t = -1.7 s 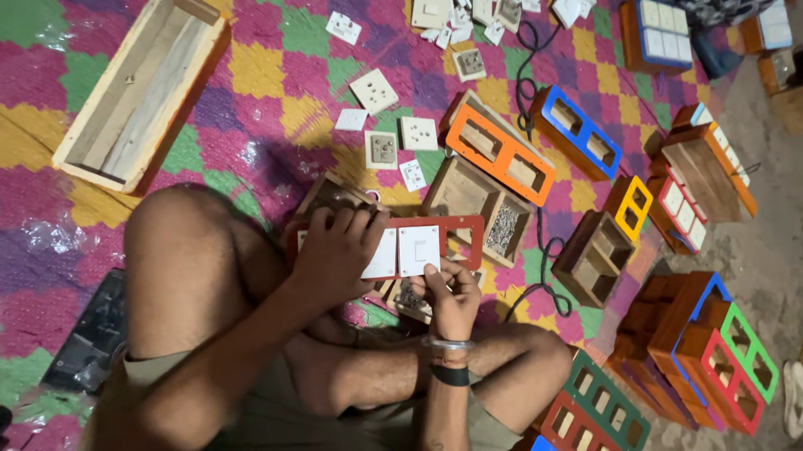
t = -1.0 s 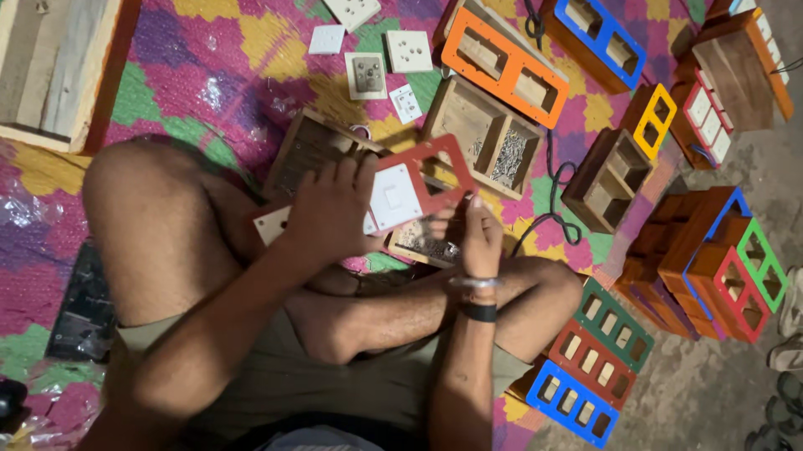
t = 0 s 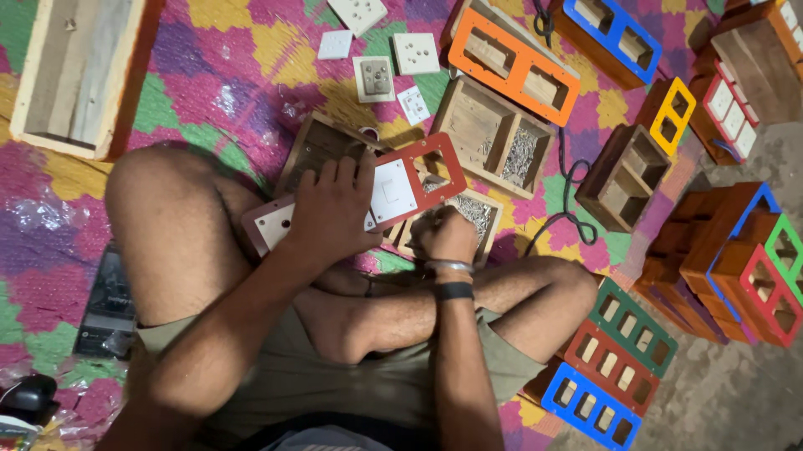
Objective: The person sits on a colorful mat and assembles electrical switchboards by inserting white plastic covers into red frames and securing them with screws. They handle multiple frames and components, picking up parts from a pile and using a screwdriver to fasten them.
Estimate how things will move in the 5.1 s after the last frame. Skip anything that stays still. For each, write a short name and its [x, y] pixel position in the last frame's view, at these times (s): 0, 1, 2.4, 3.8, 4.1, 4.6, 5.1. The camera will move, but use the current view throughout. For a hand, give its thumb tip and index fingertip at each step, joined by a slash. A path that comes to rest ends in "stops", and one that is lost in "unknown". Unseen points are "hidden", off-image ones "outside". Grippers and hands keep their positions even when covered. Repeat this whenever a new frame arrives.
red switchboard frame with white switches and sockets: [355, 202] [354, 201] [369, 202] [367, 203] [365, 203] [363, 179] [360, 181]
left hand: [373, 236]/[366, 153] [371, 235]/[366, 155] [382, 239]/[388, 158] [399, 230]/[391, 169] [400, 230]/[391, 164] [382, 220]/[367, 137] [377, 217]/[364, 137]
right hand: [426, 225]/[435, 219] [433, 223]/[426, 220] [427, 209]/[430, 204] [420, 212]/[426, 219] [419, 211]/[422, 216] [472, 198]/[461, 203] [460, 216]/[459, 206]

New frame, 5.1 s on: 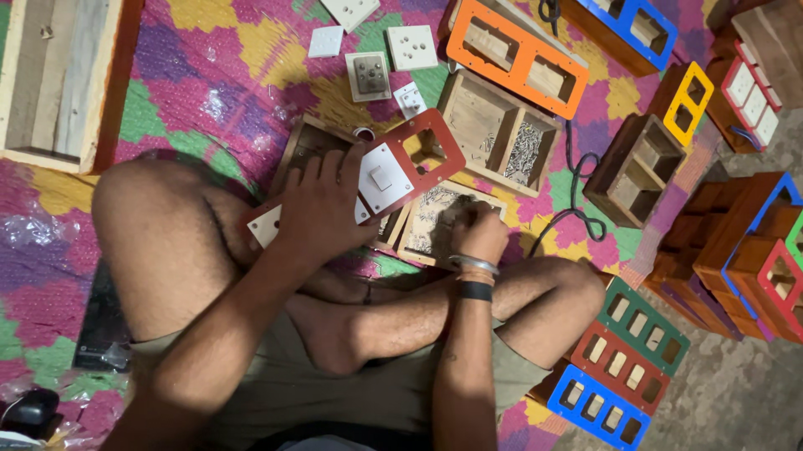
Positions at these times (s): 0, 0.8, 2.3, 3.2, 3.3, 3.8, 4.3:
red switchboard frame with white switches and sockets: [355, 187] [353, 193] [352, 185] [352, 191] [353, 196] [373, 221] [368, 214]
left hand: [374, 223]/[357, 142] [375, 229]/[363, 146] [375, 219]/[355, 139] [371, 227]/[362, 146] [371, 229]/[364, 146] [381, 247]/[397, 179] [384, 245]/[391, 173]
right hand: [462, 216]/[461, 205] [452, 205]/[459, 206] [443, 218]/[446, 218] [438, 211]/[447, 210] [441, 207]/[445, 204] [429, 194]/[429, 187] [456, 186]/[456, 185]

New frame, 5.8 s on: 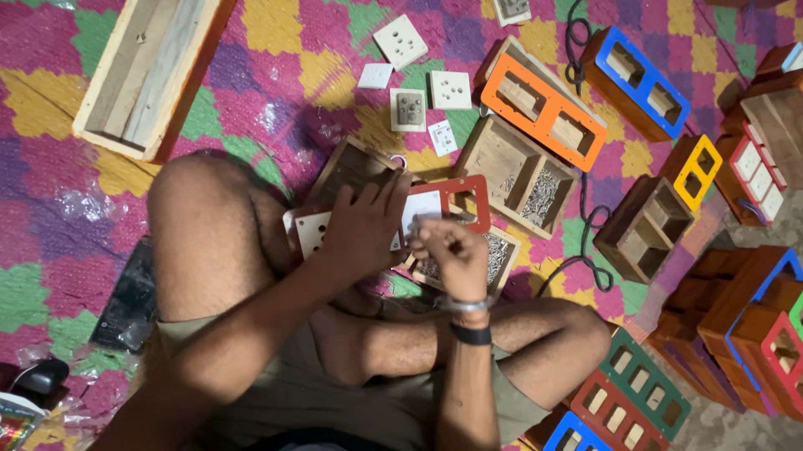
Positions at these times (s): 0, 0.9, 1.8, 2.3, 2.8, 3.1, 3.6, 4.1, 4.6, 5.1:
red switchboard frame with white switches and sockets: [386, 222] [394, 218] [401, 223] [369, 225] [335, 218] [329, 217] [328, 223] [315, 213] [312, 202] [323, 208]
left hand: [401, 255]/[403, 172] [415, 255]/[418, 184] [389, 260]/[457, 228] [373, 237]/[413, 173] [295, 209]/[356, 193] [291, 212]/[352, 185] [286, 210]/[351, 194] [284, 200]/[341, 183] [277, 205]/[329, 191] [282, 209]/[328, 200]
right hand: [423, 230]/[421, 223] [499, 225]/[504, 228] [483, 210]/[473, 204] [483, 207]/[462, 195] [391, 234]/[388, 233] [382, 237]/[384, 243] [379, 232]/[383, 227] [450, 221]/[448, 223] [461, 232]/[460, 229] [448, 272]/[455, 270]

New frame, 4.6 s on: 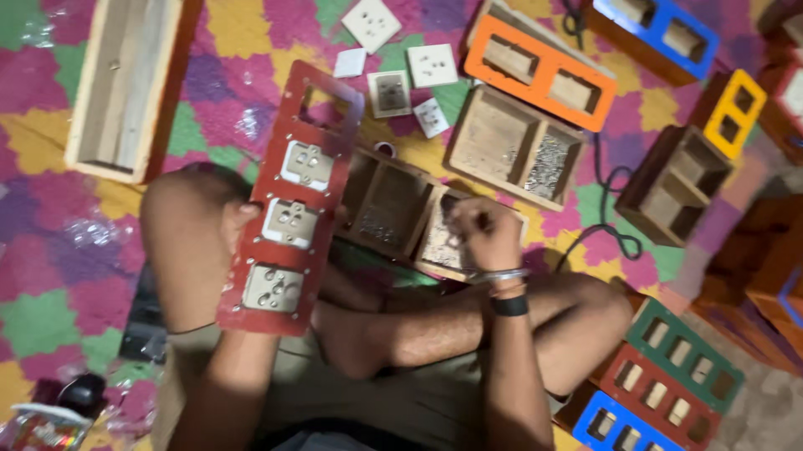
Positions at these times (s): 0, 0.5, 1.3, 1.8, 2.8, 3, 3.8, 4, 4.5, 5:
red switchboard frame with white switches and sockets: [295, 200] [310, 205] [345, 219] [373, 240] [367, 240] [367, 240] [368, 243] [368, 244] [367, 244] [353, 236]
left hand: [260, 208]/[310, 187] [269, 211]/[313, 197] [315, 214]/[368, 206] [348, 237]/[398, 208] [343, 236]/[391, 217] [344, 238]/[390, 219] [345, 239]/[393, 220] [345, 240]/[394, 220] [339, 239]/[396, 217] [319, 232]/[388, 216]
right hand: [462, 211]/[461, 209] [458, 254]/[466, 251] [452, 248]/[458, 248] [436, 207]/[464, 214] [423, 211]/[423, 202] [423, 212]/[423, 202] [422, 219]/[425, 207] [421, 220]/[423, 208] [420, 220]/[427, 213] [402, 237]/[414, 199]

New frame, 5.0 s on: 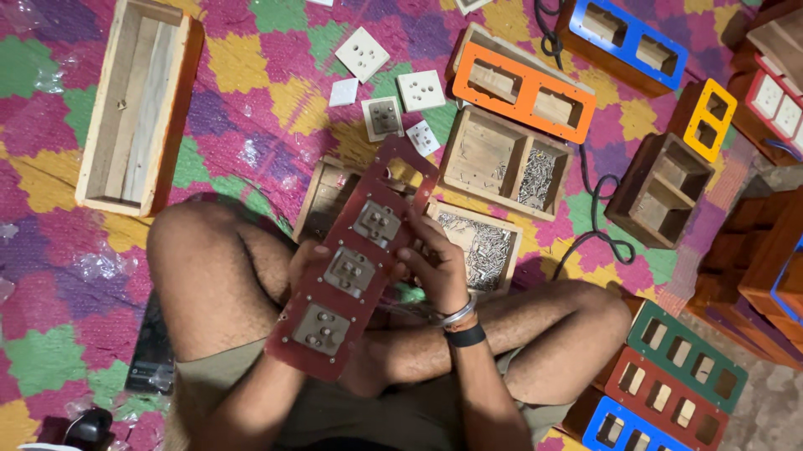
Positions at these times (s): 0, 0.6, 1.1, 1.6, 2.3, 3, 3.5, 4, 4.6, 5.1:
red switchboard frame with white switches and sockets: [355, 257] [354, 256] [350, 258] [345, 251] [358, 257] [385, 279] [384, 280] [387, 281] [386, 285] [389, 288]
left hand: [323, 255]/[388, 236] [326, 251]/[386, 233] [317, 249]/[372, 228] [314, 247]/[366, 222] [337, 254]/[380, 231] [381, 281]/[414, 219] [382, 284]/[414, 218] [386, 290]/[414, 220] [386, 292]/[416, 225] [388, 291]/[418, 225]
right hand: [403, 255]/[412, 218] [401, 250]/[409, 225] [398, 251]/[406, 235] [454, 261]/[455, 248] [458, 246]/[458, 243] [431, 227]/[427, 223] [428, 226]/[426, 225] [430, 225]/[432, 226] [431, 227]/[442, 228] [435, 230]/[449, 235]

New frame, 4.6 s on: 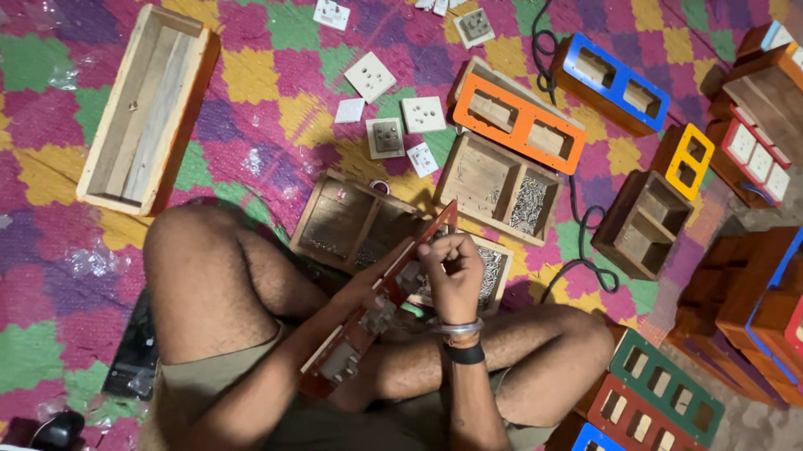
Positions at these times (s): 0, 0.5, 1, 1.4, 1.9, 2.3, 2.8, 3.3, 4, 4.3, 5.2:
red switchboard frame with white switches and sockets: [379, 301] [382, 304] [381, 307] [381, 308] [391, 310] [389, 310] [390, 308] [389, 303] [379, 261] stops
left hand: [379, 308]/[411, 244] [381, 307]/[413, 244] [372, 310]/[425, 250] [379, 315]/[424, 251] [380, 323]/[411, 272] [376, 316]/[400, 283] [356, 316]/[395, 289] [351, 311]/[402, 292] [335, 276]/[371, 244] [346, 276]/[374, 239] [352, 272]/[380, 235]
right hand: [426, 246]/[436, 248] [430, 250]/[443, 255] [468, 229]/[460, 222] [468, 231]/[462, 226] [466, 236]/[467, 227] [465, 237]/[467, 229] [470, 230]/[470, 223] [462, 220]/[471, 213] [445, 282]/[450, 276] [438, 278]/[444, 276] [438, 264]/[437, 257]

